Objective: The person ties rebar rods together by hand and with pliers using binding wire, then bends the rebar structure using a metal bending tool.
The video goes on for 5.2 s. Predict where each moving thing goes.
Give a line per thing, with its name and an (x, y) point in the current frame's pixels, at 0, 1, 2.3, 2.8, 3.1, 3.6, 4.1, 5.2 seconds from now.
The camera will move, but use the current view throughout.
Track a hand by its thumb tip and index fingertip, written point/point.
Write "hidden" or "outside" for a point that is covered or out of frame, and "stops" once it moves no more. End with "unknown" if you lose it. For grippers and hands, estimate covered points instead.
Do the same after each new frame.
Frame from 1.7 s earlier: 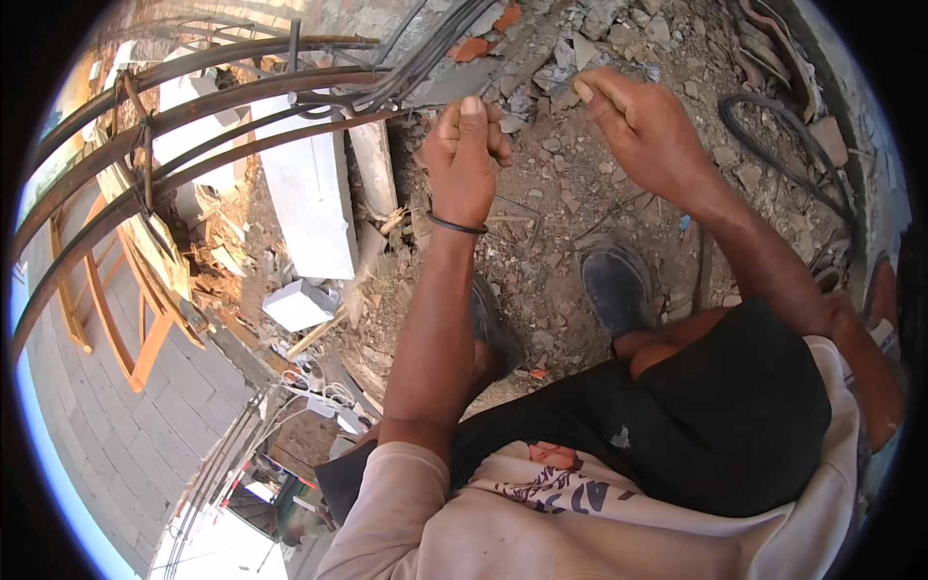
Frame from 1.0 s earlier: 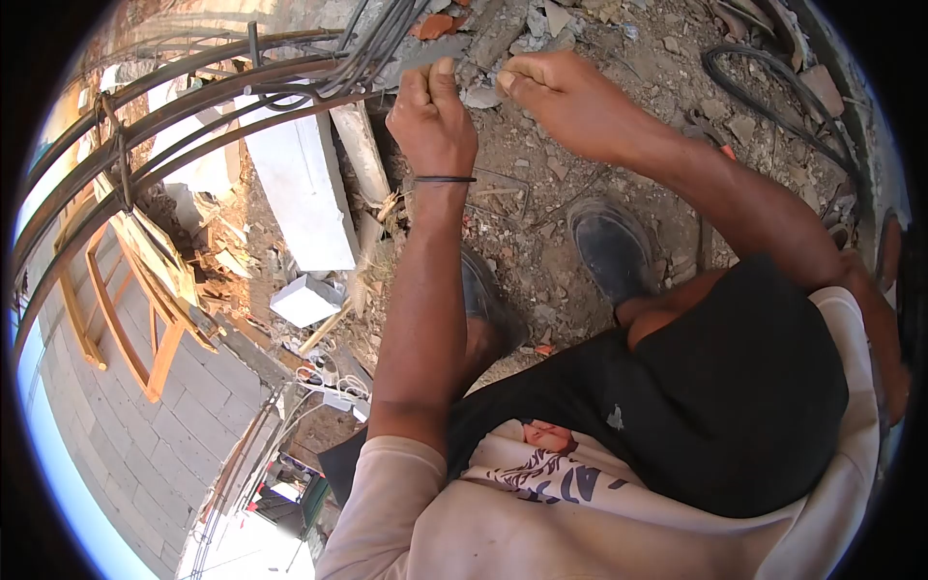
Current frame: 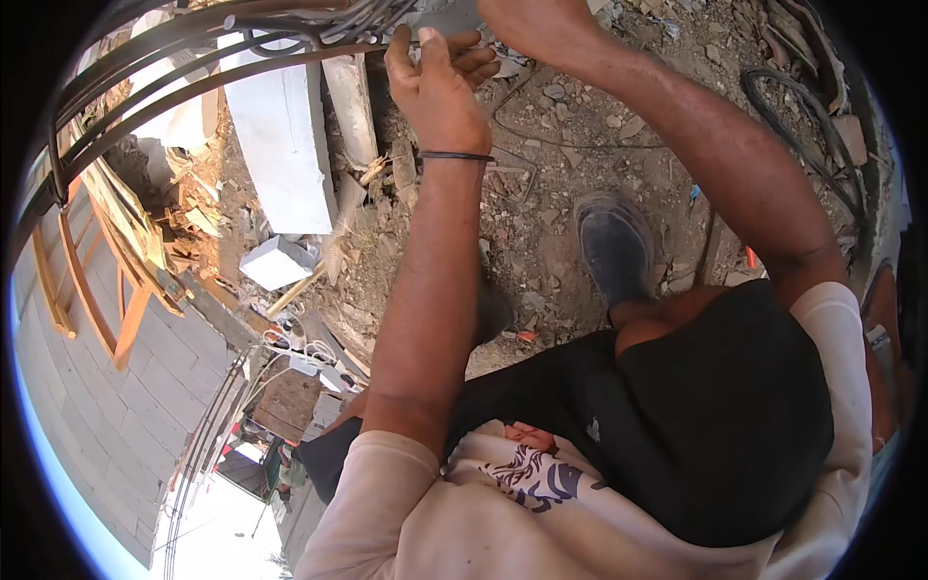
orange-handled pliers: (751, 257) (751, 257) (751, 257) (751, 257) (751, 257) hidden hidden (743, 196)
thin binding wire: (461, 29) hidden (424, 32) (418, 27) (415, 30) (404, 27) (398, 23) (405, 22)
left hand: (424, 32)/(415, 22) (440, 47)/(395, 32) (418, 29)/(427, 26) (392, 30)/(410, 4) (402, 24)/(427, 10) (402, 29)/(429, 40) (399, 39)/(412, 56) (398, 26)/(416, 13)
right hand: outside outside (461, 53)/(430, 12) (483, 69)/(444, 32) (465, 74)/(433, 41) (405, 35)/(442, 30) (429, 23)/(432, 15) (745, 250)/(760, 231)

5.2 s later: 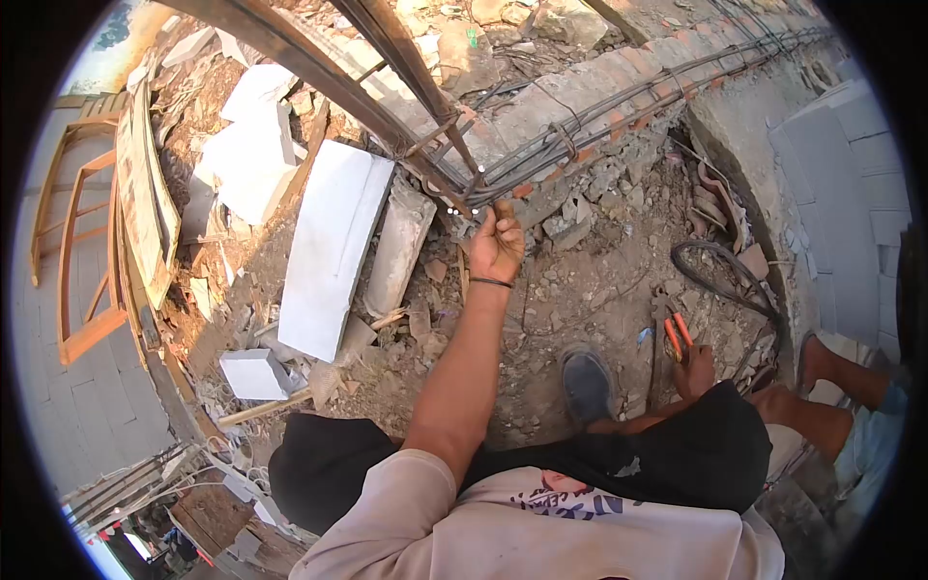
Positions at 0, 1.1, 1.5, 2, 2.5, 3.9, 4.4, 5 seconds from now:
orange-handled pliers: (673, 328) (748, 385) (606, 313) (515, 275) (517, 270) (517, 276) (533, 277) (524, 269)
thin binding wire: (490, 207) (491, 208) (489, 213) (485, 218) (486, 219) (499, 225) stops
left hand: (485, 208)/(498, 204) (487, 212)/(495, 210) (491, 220)/(492, 216) (491, 223)/(490, 217) (494, 221)/(493, 217) (505, 227)/(508, 249) (502, 248)/(504, 235) (503, 247)/(499, 227)
right hand: (680, 367)/(689, 351) (741, 416)/(742, 408) (622, 328)/(626, 313) (534, 295)/(543, 285) (533, 295)/(541, 286) (535, 309)/(534, 277) (541, 303)/(542, 291) (535, 295)/(533, 279)

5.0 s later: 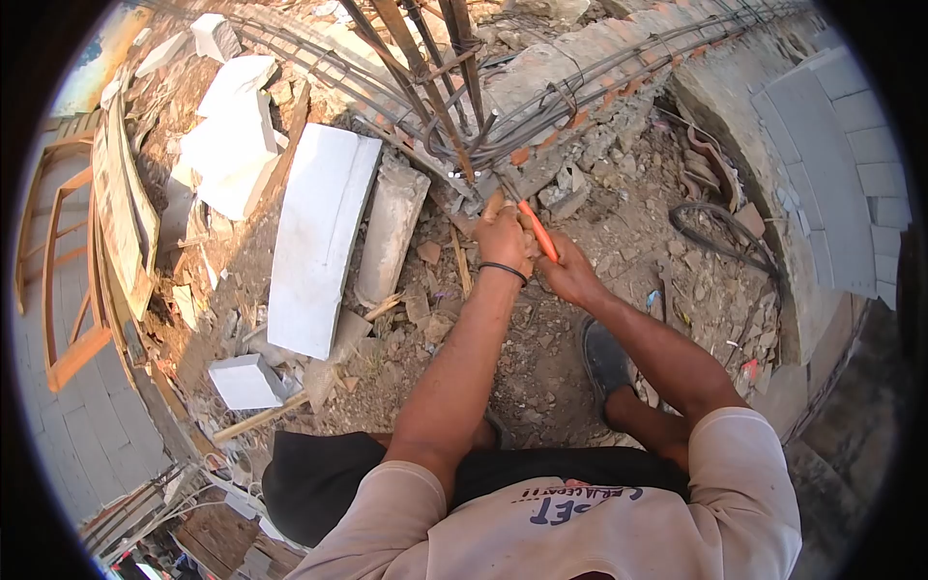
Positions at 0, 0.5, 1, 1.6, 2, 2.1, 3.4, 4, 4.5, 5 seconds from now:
orange-handled pliers: (535, 228) (535, 229) (553, 219) (574, 206) (577, 212) (577, 214) (565, 183) (557, 211) stops
thin binding wire: (497, 184) (497, 190) (486, 167) hidden hidden hidden hidden hidden hidden hidden
left hand: (510, 207)/(502, 189) (517, 203)/(514, 208) (538, 181)/(546, 189) (546, 166)/(557, 176) (543, 168)/(550, 174) (543, 165)/(550, 173) (546, 149)/(555, 161) (543, 172)/(543, 189) (521, 178)/(548, 176) (529, 180)/(551, 175)
right hand: (544, 259)/(540, 243) (534, 254)/(535, 243) (561, 260)/(572, 220) (619, 234)/(618, 224) (705, 284)/(707, 282) (689, 284)/(686, 258) (598, 202)/(589, 174) (574, 239)/(567, 221) (563, 228)/(559, 241) (574, 216)/(564, 234)

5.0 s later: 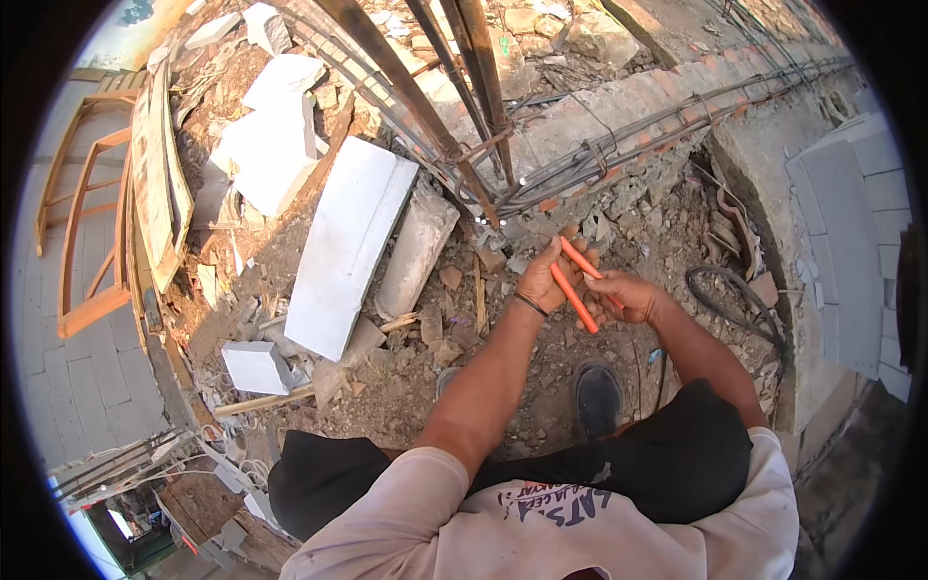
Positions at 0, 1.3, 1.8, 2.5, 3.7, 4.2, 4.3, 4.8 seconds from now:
orange-handled pliers: (573, 274) (573, 264) (587, 279) (582, 271) (620, 313) (569, 362) (565, 360) (554, 358)
thin binding wire: hidden hidden hidden hidden hidden (671, 293) (679, 286) (635, 285)
left hand: (551, 236)/(574, 232) (575, 248)/(575, 251) (568, 224)/(579, 233) (553, 214)/(571, 226) (588, 277)/(599, 285) (558, 319)/(556, 327) (551, 332)/(537, 335) (590, 286)/(583, 286)
right hand: (588, 278)/(576, 291) (586, 292)/(584, 271) (594, 297)/(591, 289) (586, 301)/(588, 306) (630, 349)/(640, 331) (681, 303)/(683, 308) (693, 297)/(694, 303) (686, 298)/(693, 303)

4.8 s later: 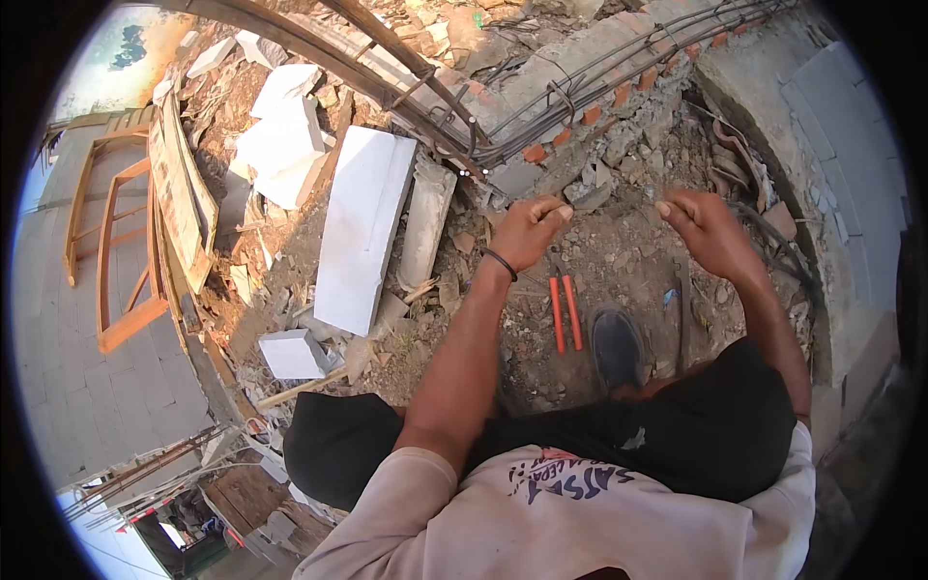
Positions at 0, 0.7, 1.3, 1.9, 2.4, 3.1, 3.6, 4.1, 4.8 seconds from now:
thin binding wire: (612, 204) (544, 112) (480, 100) (482, 109) (477, 123) (480, 129) (499, 158) stops
left hand: (568, 213)/(565, 218) (511, 174)/(492, 169) (493, 165)/(484, 157) (482, 168)/(484, 158) (479, 169)/(489, 161) (497, 164)/(504, 164) (494, 158)/(502, 160) (494, 156)/(503, 158) (481, 164)/(498, 157)
right hand: (663, 207)/(676, 215) (575, 90)/(595, 97) (518, 72)/(514, 71) (512, 65)/(515, 63) (490, 79)/(499, 75) (507, 89)/(507, 89) (534, 186)/(524, 167) (520, 160)/(505, 137) (520, 168)/(505, 157)

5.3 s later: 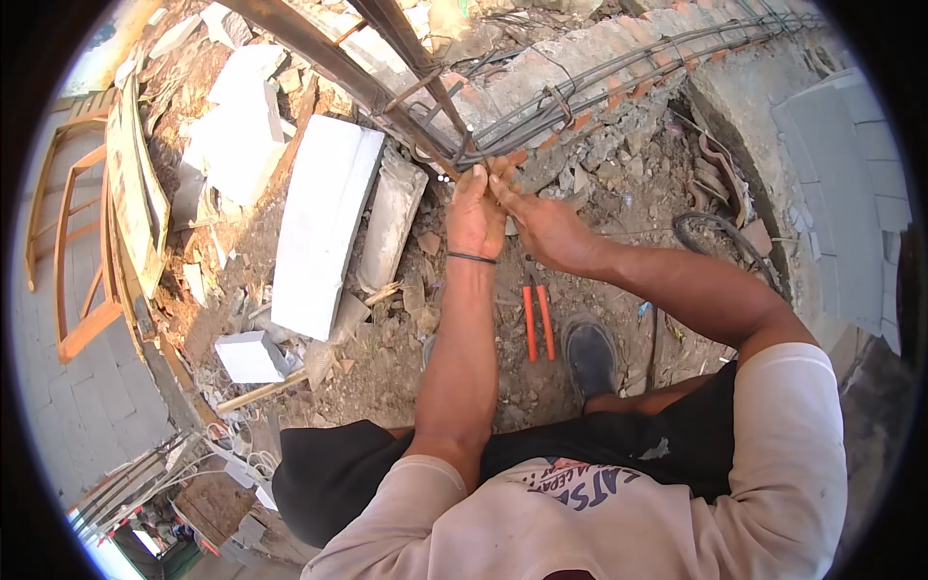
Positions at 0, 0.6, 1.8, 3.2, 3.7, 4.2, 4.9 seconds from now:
orange-handled pliers: (538, 313) (538, 316) (558, 238) (550, 251) (546, 219) (560, 246) (566, 205)
left hand: (473, 166)/(487, 163) (486, 158)/(494, 176) (470, 183)/(470, 167) (522, 196)/(535, 195) (498, 171)/(523, 179) (495, 170)/(504, 189) (529, 162)/(535, 179)
right hand: (523, 220)/(496, 184) (529, 343)/(544, 326) (540, 291)/(549, 266) (509, 266)/(509, 269) (528, 274)/(530, 279) (592, 229)/(526, 278) (544, 285)/(566, 214)

